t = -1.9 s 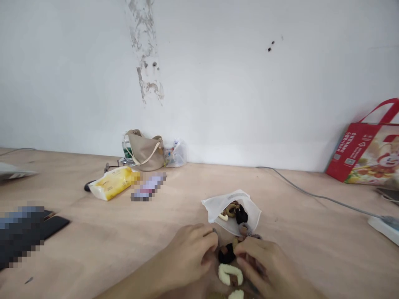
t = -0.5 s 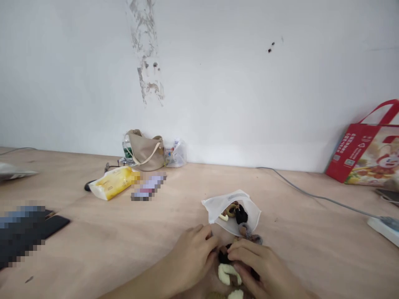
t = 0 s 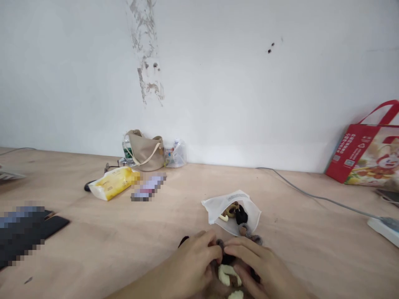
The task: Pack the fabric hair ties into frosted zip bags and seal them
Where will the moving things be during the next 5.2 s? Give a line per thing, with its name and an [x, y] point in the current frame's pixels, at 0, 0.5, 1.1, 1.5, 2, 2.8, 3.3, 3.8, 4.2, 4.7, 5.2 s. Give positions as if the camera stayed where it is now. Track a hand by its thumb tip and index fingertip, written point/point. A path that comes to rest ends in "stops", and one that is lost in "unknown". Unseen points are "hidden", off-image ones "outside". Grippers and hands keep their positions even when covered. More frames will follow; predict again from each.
gray fabric hair tie: [220, 245] [233, 247] [236, 217] [243, 216] hidden hidden hidden hidden hidden hidden hidden
gray fabric hair tie: [252, 238] [252, 238] [252, 238] [251, 245] [238, 221] [246, 221] [246, 221] [246, 221] hidden hidden hidden
black fabric hair tie: [227, 258] [227, 258] [227, 258] [227, 258] [239, 266] [236, 220] [228, 224] [225, 224] [225, 224] [225, 224] hidden
black fabric hair tie: [183, 243] [183, 243] [183, 243] [183, 243] [183, 243] [183, 243] [183, 243] [187, 242] [186, 248] [200, 249] [236, 223]
tan fabric hair tie: hidden hidden [249, 254] [249, 254] [249, 254] [249, 254] [249, 254] [246, 261] [240, 221] [240, 221] [241, 214]
left hand: [207, 267]/[222, 271] [218, 257]/[238, 258] [238, 236]/[237, 242] [240, 262]/[238, 266] [241, 286]/[239, 266] [229, 228]/[231, 231] [228, 240]/[231, 247] [193, 254]/[202, 260] [177, 260]/[191, 256] [193, 252]/[203, 261] [230, 232]/[235, 234]
right hand: [241, 269]/[220, 261] [246, 249]/[240, 255] [260, 230]/[250, 228] [263, 250]/[251, 249] [246, 224]/[243, 233] [268, 246]/[253, 241] [256, 248]/[250, 256] [254, 260]/[241, 266] [249, 234]/[237, 234] [260, 235]/[243, 229] [258, 234]/[241, 227]

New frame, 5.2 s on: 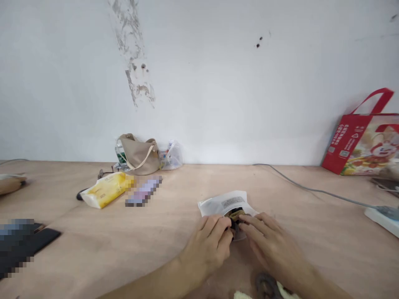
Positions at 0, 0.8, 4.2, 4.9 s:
frosted zip bag: [226, 209] [232, 212] [224, 222] [217, 223]
black fabric hair tie: [231, 224] [219, 212] hidden hidden
gray fabric hair tie: [266, 287] [266, 287] [227, 231] [222, 224]
cream fabric hair tie: [287, 292] [287, 292] [236, 228] [229, 225]
cream fabric hair tie: [242, 296] [242, 296] [242, 296] [234, 255]
left hand: [226, 234]/[231, 236] [200, 202]/[213, 202] [216, 238]/[218, 228] outside/[251, 296]
right hand: [255, 234]/[238, 227] [261, 214]/[253, 210] [239, 252]/[225, 244] [245, 245]/[225, 235]

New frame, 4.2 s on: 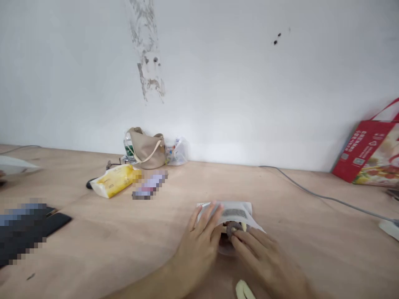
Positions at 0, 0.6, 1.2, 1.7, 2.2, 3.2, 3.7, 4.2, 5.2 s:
frosted zip bag: [231, 220] [224, 221] [230, 219] [238, 229] [239, 230] [235, 230] [233, 254] [232, 253] [233, 250]
gray fabric hair tie: [234, 229] [229, 221] hidden hidden hidden hidden hidden hidden hidden
cream fabric hair tie: [244, 227] [235, 223] hidden hidden hidden hidden hidden hidden hidden
cream fabric hair tie: [244, 291] [239, 250] [236, 222] [233, 228] hidden hidden hidden hidden hidden
left hand: [221, 235]/[224, 225] outside/[254, 295] [227, 225]/[230, 226] [218, 236]/[208, 225] [206, 213]/[202, 200] [204, 223]/[204, 220] [239, 294]/[237, 233] [246, 290]/[238, 228] [240, 279]/[238, 229]
right hand: [247, 251]/[231, 242] [251, 244]/[231, 233] [256, 234]/[243, 221] [270, 236]/[260, 230] [283, 209]/[275, 200] [281, 251]/[271, 238] [234, 272]/[234, 235] [232, 272]/[238, 228] [234, 278]/[233, 228]

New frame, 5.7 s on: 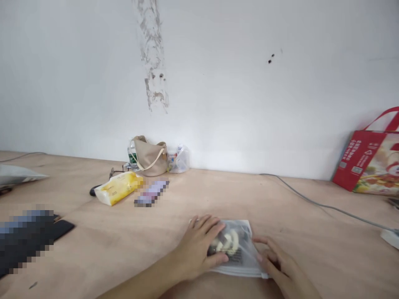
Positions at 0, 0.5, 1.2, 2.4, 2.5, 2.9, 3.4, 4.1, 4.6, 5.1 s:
frosted zip bag: [229, 248] [215, 242] [243, 224] [238, 243] [238, 243] [241, 249] [234, 251] [233, 249] [233, 240] [236, 238]
left hand: [229, 263]/[227, 230] [251, 267]/[250, 276] [215, 227]/[213, 227] [223, 214]/[231, 221] [222, 217]/[229, 226] [235, 230]/[241, 222] [202, 218]/[201, 233] [205, 221]/[207, 221] [211, 216]/[208, 214] [212, 226]/[215, 218]

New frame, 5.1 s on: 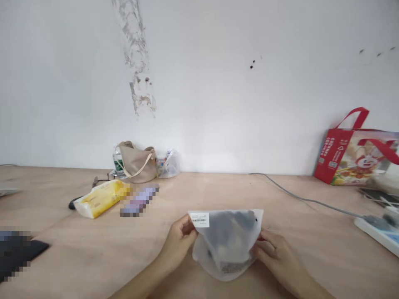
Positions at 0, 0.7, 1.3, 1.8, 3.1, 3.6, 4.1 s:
frosted zip bag: [226, 242] [230, 253] [233, 232] [224, 197] [225, 227] [223, 225] [224, 222]
right hand: [254, 245]/[246, 243] [258, 256]/[246, 247] [260, 240]/[255, 235] [248, 201]/[251, 211] [239, 234]/[232, 241] [245, 219]/[249, 218] [241, 208]/[242, 220]

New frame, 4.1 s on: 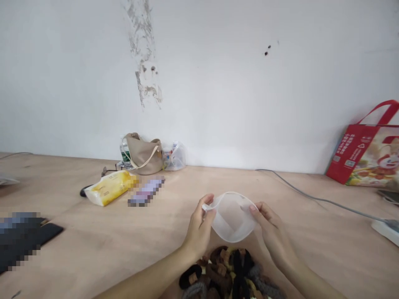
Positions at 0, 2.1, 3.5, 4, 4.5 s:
frosted zip bag: [231, 217] [223, 231] stops
cream fabric hair tie: hidden [259, 279] [225, 226] stops
gray fabric hair tie: hidden hidden [246, 269] [220, 233] [220, 233]
black fabric hair tie: hidden hidden [246, 261] [246, 261] [242, 269]
left hand: [215, 208]/[213, 196] [198, 269]/[216, 264] [192, 288]/[199, 293] [196, 277]/[201, 287] [205, 278]/[213, 287]
right hand: [250, 204]/[249, 216] [266, 263]/[264, 272] [267, 293]/[249, 277] unknown

